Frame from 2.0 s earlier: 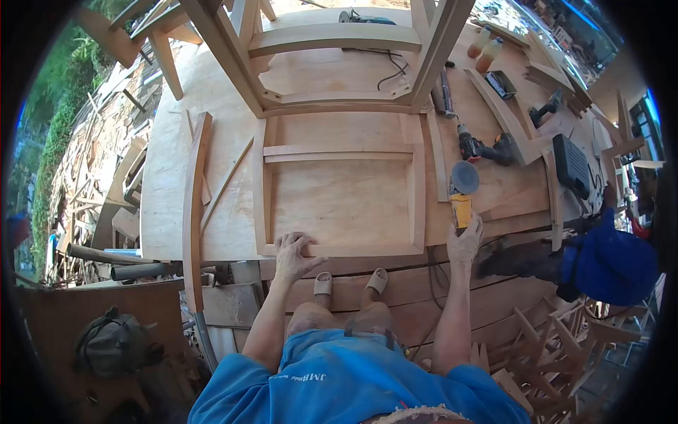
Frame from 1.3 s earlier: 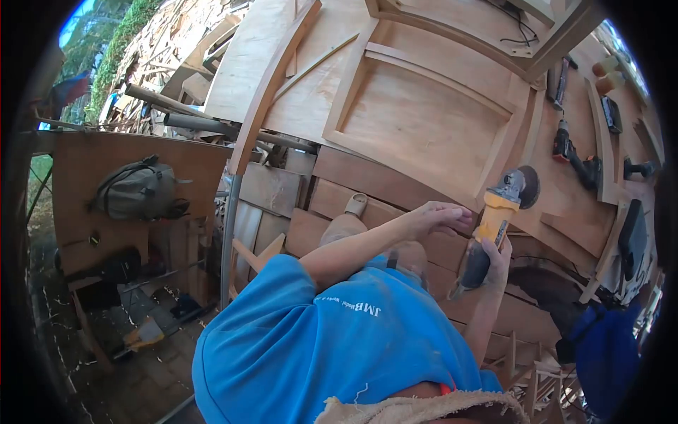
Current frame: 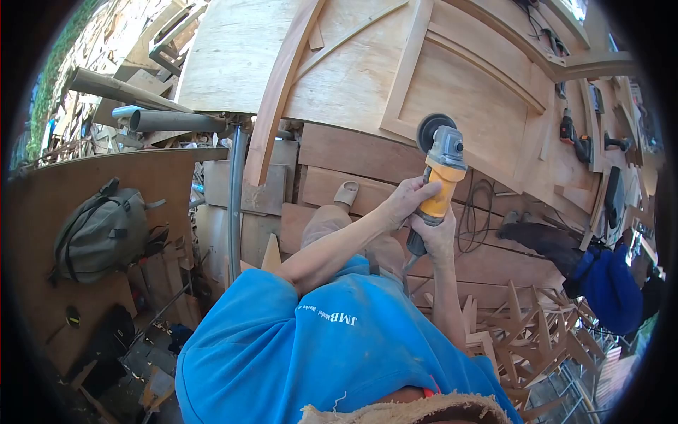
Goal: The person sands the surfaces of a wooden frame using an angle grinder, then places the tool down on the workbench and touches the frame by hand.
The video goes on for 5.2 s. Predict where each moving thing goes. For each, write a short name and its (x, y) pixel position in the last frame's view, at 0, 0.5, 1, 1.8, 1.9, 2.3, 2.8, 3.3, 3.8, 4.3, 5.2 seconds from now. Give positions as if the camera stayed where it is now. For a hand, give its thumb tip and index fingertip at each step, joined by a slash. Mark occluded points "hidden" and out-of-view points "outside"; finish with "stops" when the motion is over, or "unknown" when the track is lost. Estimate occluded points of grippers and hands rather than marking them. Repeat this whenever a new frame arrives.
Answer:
yellow angle grinder: (443, 177) (409, 168) (424, 178) (497, 214) (511, 223) (497, 210) (437, 177) (413, 168) (447, 186) (501, 214) (480, 198)
left hand: (440, 185)/(447, 189) (426, 196)/(423, 187) (445, 202)/(440, 192) (511, 238)/(505, 227) (520, 246)/(514, 236) (508, 234)/(502, 224) (457, 200)/(450, 193) (435, 191)/(430, 184) (468, 209)/(462, 201) (515, 236)/(508, 227) (494, 222)/(488, 213)
right hand: (411, 215)/(424, 196) (391, 211)/(408, 186) (411, 215)/(428, 189) (482, 241)/(493, 224) (492, 248)/(501, 235) (479, 237)/(490, 226) (422, 215)/(436, 193) (399, 210)/(416, 183) (435, 223)/(449, 197) (487, 242)/(497, 224) (464, 229)/(474, 214)

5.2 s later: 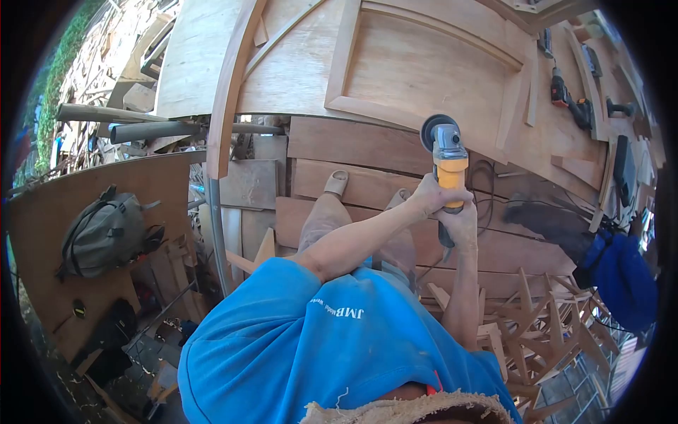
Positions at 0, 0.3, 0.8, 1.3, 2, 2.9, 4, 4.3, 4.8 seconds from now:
yellow angle grinder: (450, 171) (378, 145) (364, 150) (428, 169) (515, 205) (391, 150) (365, 154) (364, 152) (356, 146)
left hand: (467, 197)/(461, 188) (399, 165)/(398, 159) (385, 170)/(386, 164) (451, 192)/(447, 184) (523, 230)/(516, 219) (411, 172)/(409, 165) (386, 174)/(386, 166) (382, 172)/(382, 163) (376, 165)/(378, 159)
right hand: (433, 207)/(447, 191) (369, 188)/(384, 162) (357, 192)/(372, 163) (418, 210)/(431, 181) (494, 234)/(503, 222) (380, 191)/(396, 171) (359, 193)/(374, 166) (356, 191)/(372, 166) (352, 188)/(367, 159)

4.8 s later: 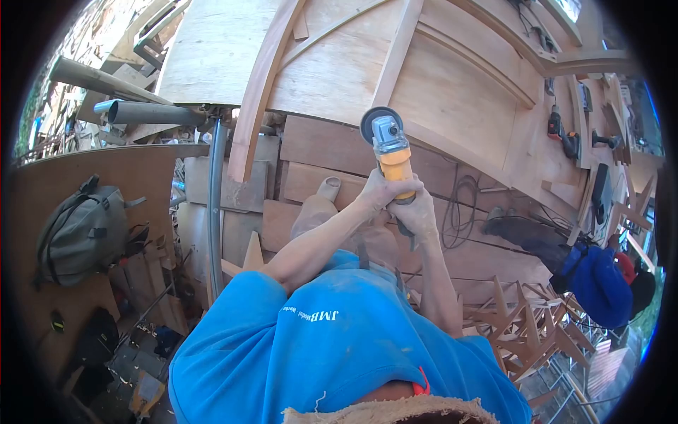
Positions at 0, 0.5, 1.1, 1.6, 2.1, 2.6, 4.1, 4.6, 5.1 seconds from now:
yellow angle grinder: (395, 162) (451, 183) (500, 210) (497, 217) (494, 213) (491, 214) (484, 207) (506, 215) (470, 187)
left hand: (418, 184)/(414, 177) (469, 207)/(462, 198) (512, 232)/(508, 222) (507, 239)/(501, 229) (504, 238)/(497, 227) (499, 236)/(494, 225) (497, 232)/(492, 220) (513, 238)/(508, 229) (485, 213)/(480, 204)
right hand: (387, 202)/(400, 175) (433, 220)/(447, 196) (485, 236)/(492, 221) (476, 240)/(484, 228) (475, 236)/(482, 224) (470, 236)/(478, 224) (466, 236)/(476, 218) (486, 239)/(492, 229) (453, 218)/(462, 203)

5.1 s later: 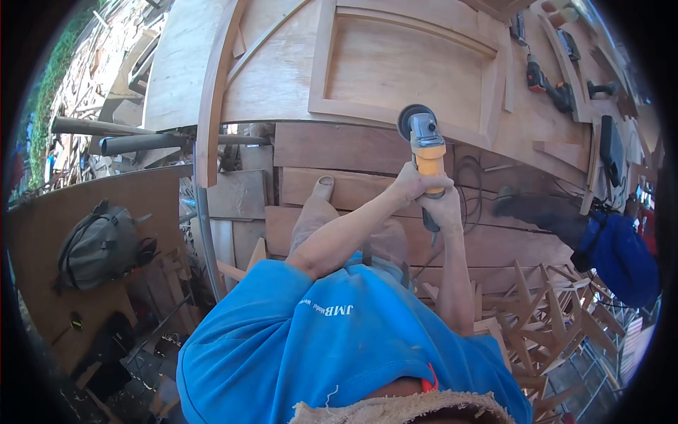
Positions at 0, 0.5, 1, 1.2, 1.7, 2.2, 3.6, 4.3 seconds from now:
yellow angle grinder: (429, 158) (340, 141) (459, 183) (481, 191) (499, 155) (515, 97) (467, 59) (390, 91)
left hand: (448, 183)/(443, 175) (364, 161)/(366, 153) (474, 208)/(471, 195) (492, 217)/(487, 205) (513, 179)/(507, 169) (536, 116)/(527, 106) unknown
right hand: (415, 195)/(428, 178) (340, 181)/(354, 153) (442, 214)/(454, 195) (463, 221)/(472, 205) (486, 186)/(493, 171) (502, 128)/(506, 120) (487, 130)/(481, 110) (412, 129)/(406, 107)

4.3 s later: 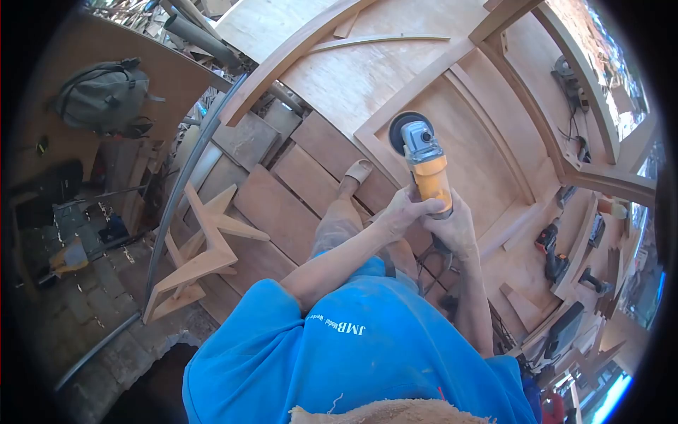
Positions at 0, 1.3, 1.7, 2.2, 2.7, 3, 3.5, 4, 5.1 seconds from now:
yellow angle grinder: (429, 173) (456, 103) (475, 82) (433, 124) (396, 171) (388, 165) (406, 142) (450, 102) (515, 189)
left hand: (439, 203)/(439, 186) (484, 120)/(479, 116) (499, 102)/(491, 98) (461, 139)/(457, 133) (426, 186)/(422, 173) (418, 178)/(412, 167) (436, 157)/(431, 148) (479, 118)/(475, 118) (530, 216)/(524, 209)
right hand: (421, 215)/(430, 193) (459, 142)/(463, 124) (476, 124)/(475, 111) (439, 167)/(441, 147) (407, 209)/(414, 180) (403, 204)/(408, 177) (421, 181)/(427, 160) (457, 142)/(462, 122) (502, 224)/(509, 209)

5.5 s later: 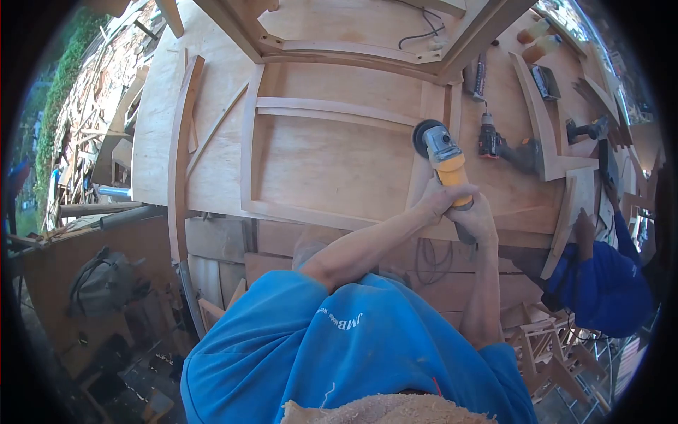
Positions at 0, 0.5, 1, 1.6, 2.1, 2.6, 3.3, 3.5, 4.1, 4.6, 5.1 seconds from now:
yellow angle grinder: (449, 167) (441, 159) (319, 133) (271, 129) (306, 137) (289, 140) (277, 133) (275, 131) (271, 133) (296, 138) (391, 154)
left hand: (473, 189)/(468, 181) (462, 177)/(457, 167) (336, 141)/(339, 138) (280, 134)/(290, 130) (309, 151)/(322, 146) (294, 157)/(306, 150) (281, 145)/(292, 141) (280, 142)/(292, 138) (276, 142)/(288, 139) (303, 150)/(313, 146) (413, 173)/(412, 167)
right hand: (443, 210)/(449, 192) (433, 199)/(438, 188) (317, 175)/(331, 148) (271, 168)/(287, 142) (300, 184)/(320, 163) (280, 186)/(301, 161) (270, 177)/(290, 155) (269, 173)/(290, 151) (267, 173)/(287, 147) (290, 181)/(313, 155) (385, 199)/(399, 173)

